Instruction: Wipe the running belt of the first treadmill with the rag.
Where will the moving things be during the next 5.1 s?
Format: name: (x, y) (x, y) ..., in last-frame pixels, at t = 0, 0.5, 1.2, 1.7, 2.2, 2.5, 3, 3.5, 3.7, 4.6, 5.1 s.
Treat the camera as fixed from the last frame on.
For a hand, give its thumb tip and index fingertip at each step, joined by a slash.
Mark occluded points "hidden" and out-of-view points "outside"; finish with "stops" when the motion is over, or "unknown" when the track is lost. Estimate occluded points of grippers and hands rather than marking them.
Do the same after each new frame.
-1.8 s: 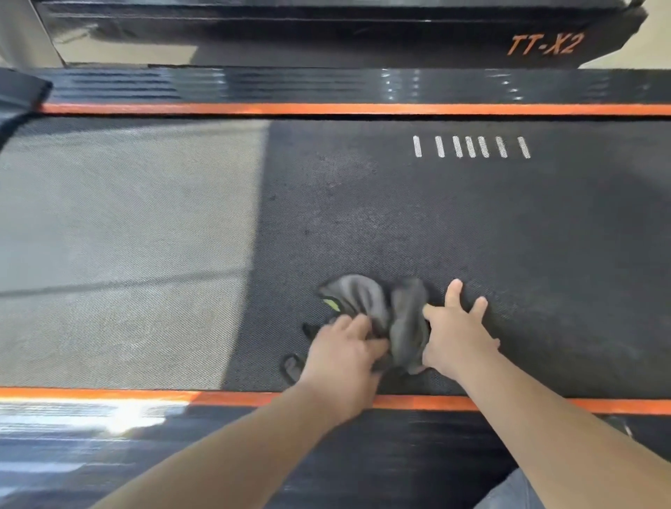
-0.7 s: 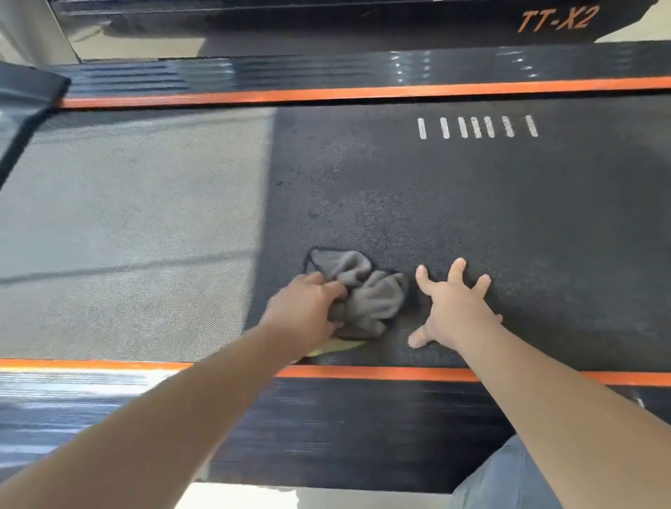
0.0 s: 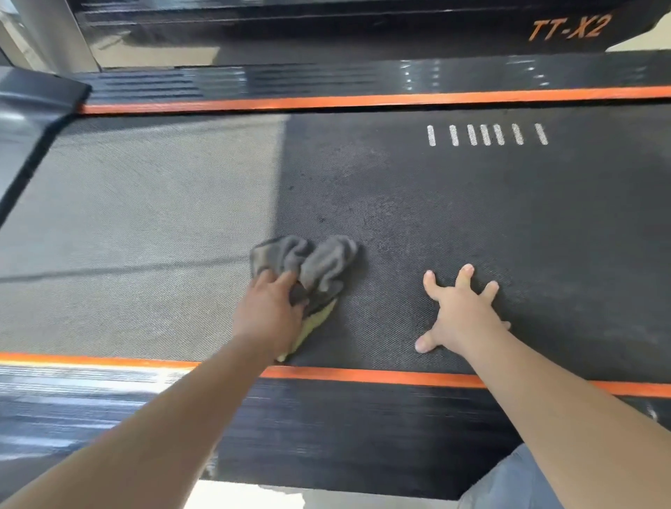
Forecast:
gray and green rag: (305, 280) (337, 271) (330, 234) (343, 263) (343, 264) (338, 227) (331, 228) (324, 231) (333, 229) (330, 224) (338, 286)
left hand: (304, 300)/(295, 286) (338, 298)/(330, 290) (327, 256)/(331, 251) (323, 284)/(331, 276) (333, 274)/(338, 263) (356, 254)/(346, 250) (353, 254)/(333, 243) (345, 255)/(324, 243) (318, 243)/(313, 225) (352, 253)/(346, 232) (356, 320)/(351, 308)
right hand: (415, 348)/(424, 269) (411, 319)/(425, 262) (379, 273)/(382, 209) (403, 259)/(382, 206) (398, 261)/(382, 206) (389, 266)/(383, 208) (381, 272)/(382, 208) stops

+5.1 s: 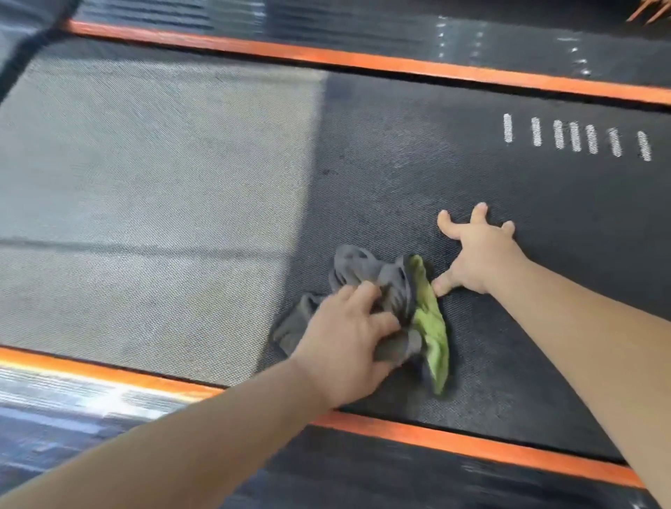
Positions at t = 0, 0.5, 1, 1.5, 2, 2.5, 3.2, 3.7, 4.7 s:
gray and green rag: (377, 310) (390, 296) (387, 282) (395, 234) (355, 213) (346, 201) (391, 231) (382, 244) (372, 154)
left hand: (398, 359)/(391, 339) (399, 337)/(388, 323) (395, 327)/(391, 315) (400, 258)/(413, 209) (368, 218)/(381, 191) (345, 189)/(347, 163) (396, 257)/(410, 223) (397, 249)/(407, 215) (413, 160)/(380, 130)
right hand: (428, 292)/(435, 213) (435, 287)/(436, 214) (457, 275)/(435, 213) (429, 298)/(434, 232) (430, 297)/(440, 226) (430, 296)/(437, 213) (431, 298)/(437, 243) (428, 298)/(437, 234) (408, 224)/(425, 153)

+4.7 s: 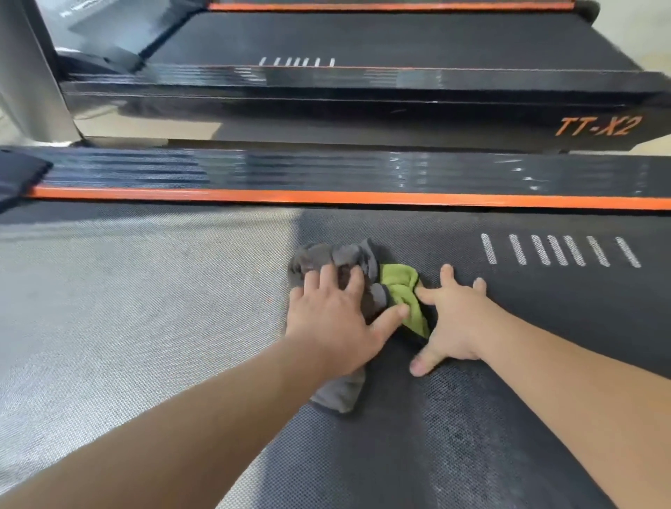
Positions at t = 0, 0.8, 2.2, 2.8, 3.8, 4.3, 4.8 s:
gray and green rag: (354, 299) (342, 269) (328, 274) (375, 330) (350, 257) (340, 262) (337, 280)
left hand: (403, 308)/(359, 269) (340, 252)/(341, 249) (332, 284)/(330, 266) (375, 330)/(391, 302) (341, 258)/(370, 233) (335, 256)/(346, 234) (326, 269)/(345, 242)
right hand: (409, 377)/(411, 283) (411, 375)/(411, 280) (410, 377)/(410, 278) (437, 329)/(425, 287) (414, 376)/(408, 279) (414, 378)/(408, 281) (413, 379)/(409, 286)

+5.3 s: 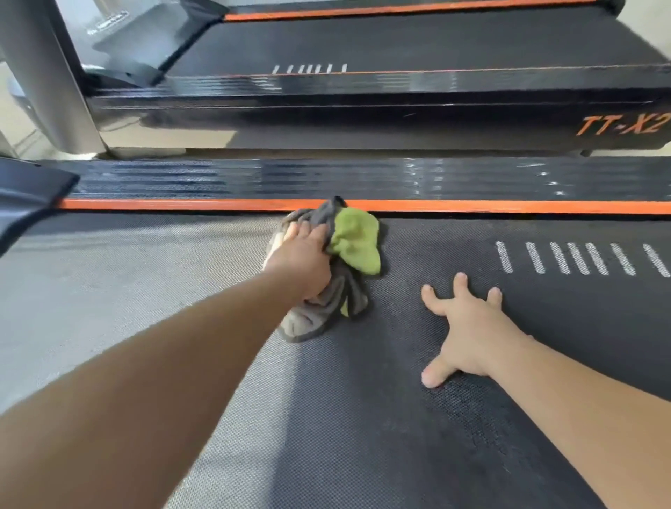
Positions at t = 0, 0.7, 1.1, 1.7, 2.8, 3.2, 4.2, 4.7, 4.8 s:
gray and green rag: (327, 264) (381, 319) (373, 329) (422, 319) (472, 359) (427, 328) (483, 439) (444, 427) (438, 419)
left hand: (323, 253)/(329, 225) (409, 353)/(417, 307) (387, 367)/(380, 318) (444, 334)/(424, 303) (501, 419)/(481, 368) (448, 355)/(434, 324) (486, 491)/(473, 421) (484, 471)/(504, 375) (469, 428)/(491, 362)
right hand: (422, 386)/(420, 283) (424, 393)/(430, 304) (423, 381)/(446, 289) outside/(527, 361) outside/(531, 374) outside/(526, 359) outside/(529, 379) outside/(524, 367) outside/(524, 364)

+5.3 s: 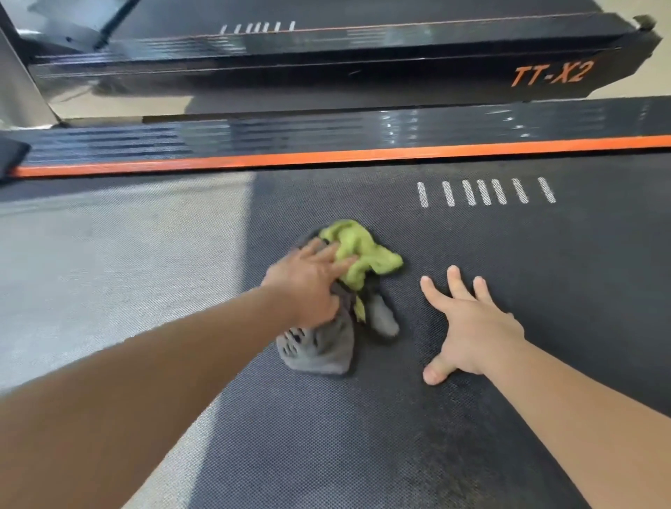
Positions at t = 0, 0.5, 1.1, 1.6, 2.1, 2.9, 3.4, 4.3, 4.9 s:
gray and green rag: (338, 297) (343, 309) (368, 336) (381, 350) (366, 337) (392, 425) (362, 408) (352, 401) (405, 456)
left hand: (333, 292)/(355, 250) (365, 290)/(356, 245) (392, 372)/(395, 305) (389, 377)/(407, 324) (360, 350)/(372, 303) (382, 447)/(406, 399) (356, 439)/(361, 402) (347, 426)/(338, 398) outside/(421, 475)
right hand: (420, 380)/(423, 272) (420, 380)/(422, 270) (419, 384)/(421, 273) (433, 367)/(421, 271) (426, 379)/(422, 271) (451, 352)/(430, 276) (490, 494)/(452, 368) (483, 485)/(452, 362) (517, 466)/(450, 365)

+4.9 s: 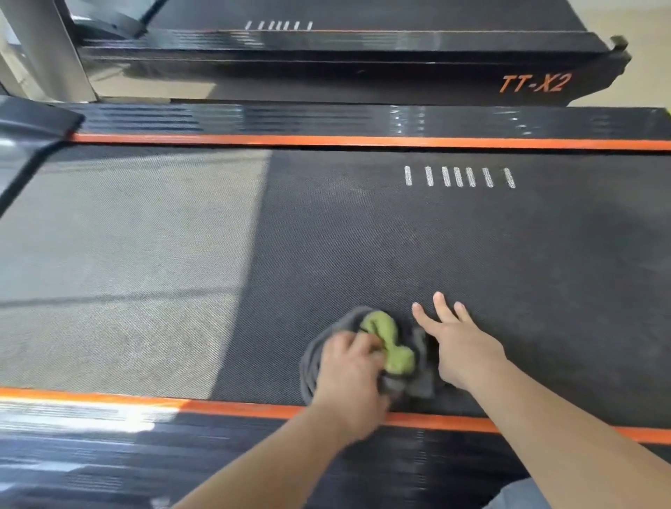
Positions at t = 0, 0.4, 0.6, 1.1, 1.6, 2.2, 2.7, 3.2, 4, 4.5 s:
gray and green rag: (372, 355) (352, 339) (386, 364) (393, 367) (370, 361) (384, 365) (364, 367) (340, 366) (379, 368) (377, 354)
left hand: (392, 390)/(383, 370) (371, 369)/(364, 350) (393, 398)/(396, 375) (409, 399)/(412, 380) (388, 385)/(389, 366) (401, 383)/(403, 367) (380, 401)/(389, 379) (343, 392)/(351, 375) (334, 420)/(327, 389) (361, 428)/(356, 371)
right hand: (453, 367)/(412, 297) (436, 379)/(413, 297) (458, 366)/(412, 299) (462, 355)/(412, 299) (440, 374)/(411, 299) (452, 369)/(413, 298) (440, 376)/(412, 299) (432, 383)/(412, 300) (426, 337)/(401, 318) (363, 393)/(369, 358)

